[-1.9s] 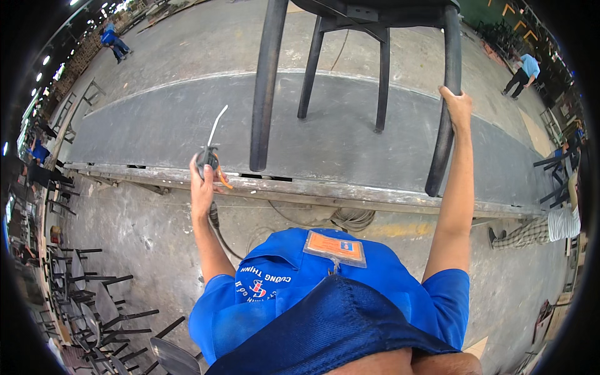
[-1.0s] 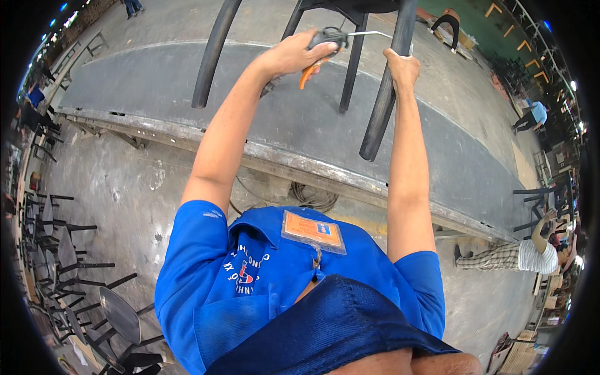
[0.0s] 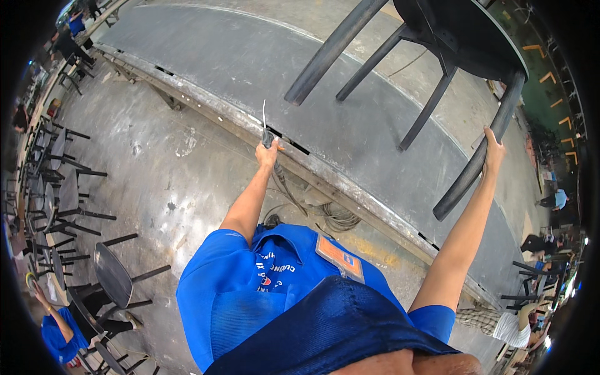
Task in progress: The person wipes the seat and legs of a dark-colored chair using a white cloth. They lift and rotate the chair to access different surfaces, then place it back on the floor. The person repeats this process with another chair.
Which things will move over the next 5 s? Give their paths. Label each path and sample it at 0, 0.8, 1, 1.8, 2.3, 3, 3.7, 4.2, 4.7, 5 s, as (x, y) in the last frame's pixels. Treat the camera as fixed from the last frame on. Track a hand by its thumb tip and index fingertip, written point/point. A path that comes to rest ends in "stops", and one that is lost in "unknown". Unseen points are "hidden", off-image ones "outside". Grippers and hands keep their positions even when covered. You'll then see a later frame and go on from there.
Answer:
dark wooden chair: (436, 61) (436, 49) (435, 46) (424, 78) (421, 101) (457, 107) (349, 45) (316, 57) (399, 32) (399, 24)
air blow gun with orange trigger: (267, 139) (284, 133) stops
small white cloth: hidden (474, 148) (472, 149) (494, 136) (445, 166) (430, 152) (418, 142) hidden hidden hidden
left hand: (278, 140)/(271, 145) (270, 103)/(265, 100) (288, 61)/(290, 53) (317, 59)/(305, 63) (322, 44)/(308, 50) (420, 178)/(413, 136) (295, 193)/(284, 185) (246, 184)/(239, 175) (272, 59)/(261, 55) (283, 38)/(262, 29)
right hand: (485, 127)/(486, 134) (480, 138)/(481, 145) (478, 137)/(481, 144) (479, 124)/(478, 137) (449, 162)/(450, 167) (403, 192)/(410, 189) (389, 148)/(406, 142) (385, 133)/(389, 134) (425, 132)/(429, 136) (431, 110)/(433, 116)

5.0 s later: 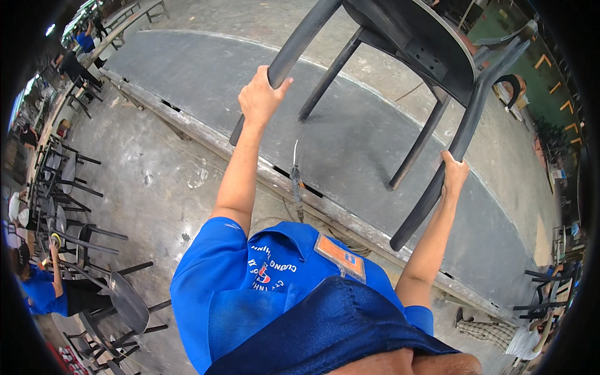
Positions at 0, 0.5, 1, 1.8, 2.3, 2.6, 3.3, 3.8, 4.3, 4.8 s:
dark wooden chair: (412, 61) (413, 60) (406, 48) (402, 46) (419, 74) (418, 77) (403, 68) (413, 66) (431, 83) (422, 83)
air blow gun with orange trigger: (295, 175) (295, 175) (303, 165) (409, 130) (444, 115) (474, 104) (213, 182) (256, 196) (284, 167) (281, 167)
small white cloth: hidden hidden hidden (443, 135) (424, 148) (423, 148) (420, 149) (418, 150) (426, 143) hidden
left hand: (290, 84)/(267, 73) (267, 168)/(256, 164) (305, 170)/(303, 165) (413, 145)/(391, 125) (527, 79)/(496, 45) (491, 125)/(465, 93) (230, 190)/(220, 179) (264, 200)/(261, 197) (294, 172)/(281, 169) (313, 194)/(312, 185)
right hand: (445, 152)/(446, 157) (442, 150)/(444, 154) (437, 147)/(438, 149) (420, 138)/(423, 142) (398, 158)/(407, 154) (395, 162)/(404, 157) (414, 146)/(419, 144) (425, 140)/(430, 141) (433, 134)/(438, 135) (419, 135)/(424, 136)

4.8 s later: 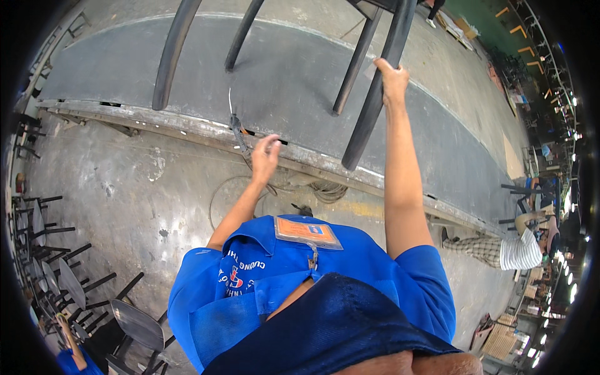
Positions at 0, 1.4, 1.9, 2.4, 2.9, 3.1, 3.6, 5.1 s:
dark wooden chair: (370, 11) outside outside outside outside outside outside outside
small white cloth: hidden (359, 73) (362, 68) (345, 76) (329, 85) (357, 63) (356, 81) (395, 56)
left hand: (277, 142)/(274, 134) (289, 35)/(294, 3) (300, 13)/outside outside (272, 20)/outside (314, 117)/(311, 106) (299, 165)/(291, 169) (224, 113)/(212, 111)
right hand: (376, 60)/(381, 61) (330, 87)/(338, 84) (332, 82)/(340, 79) unknown

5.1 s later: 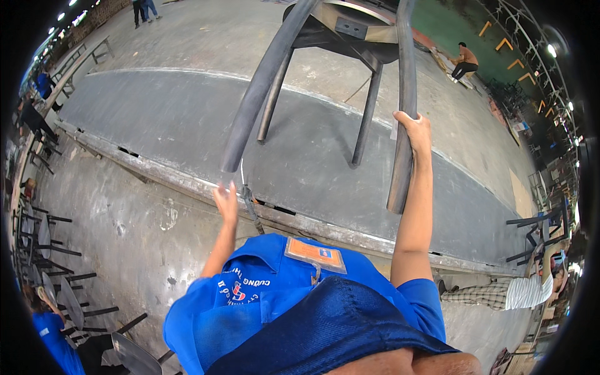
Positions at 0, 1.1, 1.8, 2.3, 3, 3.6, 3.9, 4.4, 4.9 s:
dark wooden chair: (342, 37) (360, 47) (353, 59) (360, 65) (347, 121) (337, 140) (337, 151) (355, 124) (342, 56)
air blow gun with orange trigger: (247, 194) (300, 152) outside (232, 196) (232, 235) (244, 196) stops
small white cloth: (395, 130) hidden (371, 147) (353, 149) hidden hidden hidden hidden (349, 121)
left hand: (237, 183)/(226, 180) (291, 163)/(293, 144) outside (212, 185)/(207, 179) (243, 231)/(237, 230) (253, 204)/(242, 198) (243, 242)/(236, 233) (277, 230)/(278, 220) (341, 214)/(327, 200)
right hand: (397, 115)/(402, 118) (366, 142)/(373, 136) (348, 169)/(356, 156) (358, 135)/(366, 135) (377, 116)/(387, 118) (380, 111)/(387, 117) (378, 91)/(386, 100) (360, 97)/(365, 100) (323, 140)/(333, 134)

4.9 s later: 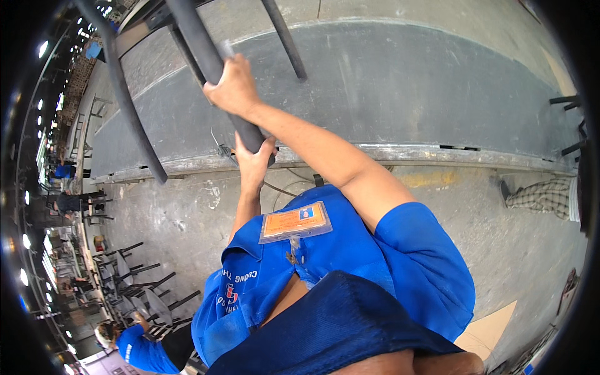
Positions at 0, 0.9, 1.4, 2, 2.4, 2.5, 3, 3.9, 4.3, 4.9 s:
dark wooden chair: (164, 23) (169, 16) (162, 23) (156, 22) (155, 31) (154, 37) (170, 47) (191, 1) (185, 2) (182, 12)
small white cloth: (228, 50) (222, 58) (223, 64) (221, 68) (224, 77) (244, 74) (271, 49) hidden hidden hidden
left hand: (273, 136)/(257, 129) (269, 137)/(254, 133) (272, 141)/(257, 137) (263, 142)/(236, 137) (256, 142)/(222, 134) (245, 157)/(212, 149) (206, 202)/(189, 200) (183, 129)/(183, 128) (162, 105)/(157, 99) (134, 67)/(134, 63)
right hand: (208, 84)/(225, 69) (207, 94)/(214, 79) (210, 99)/(215, 83) (207, 103)/(214, 89) (213, 102)/(220, 92) (238, 78)/(243, 71) (269, 57)/(275, 54) (312, 9)/(331, 5) (310, 15)/(328, 12) (307, 42)/(325, 38)

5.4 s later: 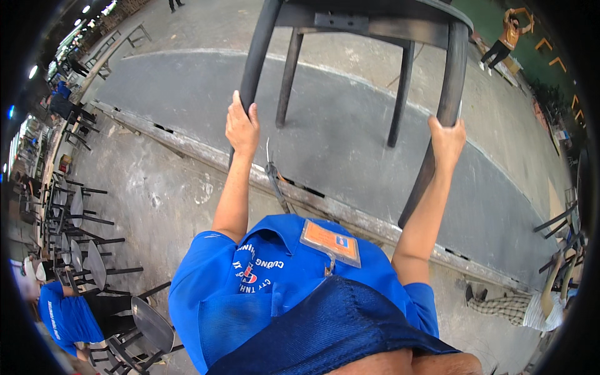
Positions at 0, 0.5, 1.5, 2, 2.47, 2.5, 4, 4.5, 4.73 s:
dark wooden chair: (361, 23) (388, 47) (351, 79) (345, 58) (314, 87) (307, 98) (249, 238) (248, 218) (240, 203)
small white cloth: hidden (456, 79) (447, 118) (441, 137) (452, 133) (452, 142) (392, 268) (401, 256) (409, 245)
left hand: (254, 105)/(234, 92) (240, 144)/(225, 135) (263, 128)/(249, 126) outside (182, 21)/(177, 24) (169, 36)/(163, 38) (119, 203)/(118, 199) (113, 197)/(114, 194) (110, 181)/(113, 179)
right hand: (435, 119)/(446, 121) (432, 85)/(442, 91) (385, 175)/(396, 175) (452, 127)/(436, 120) (432, 129)/(432, 127) (431, 140)/(431, 135) (384, 271)/(373, 258) (386, 263)/(378, 249) (393, 251)/(386, 240)

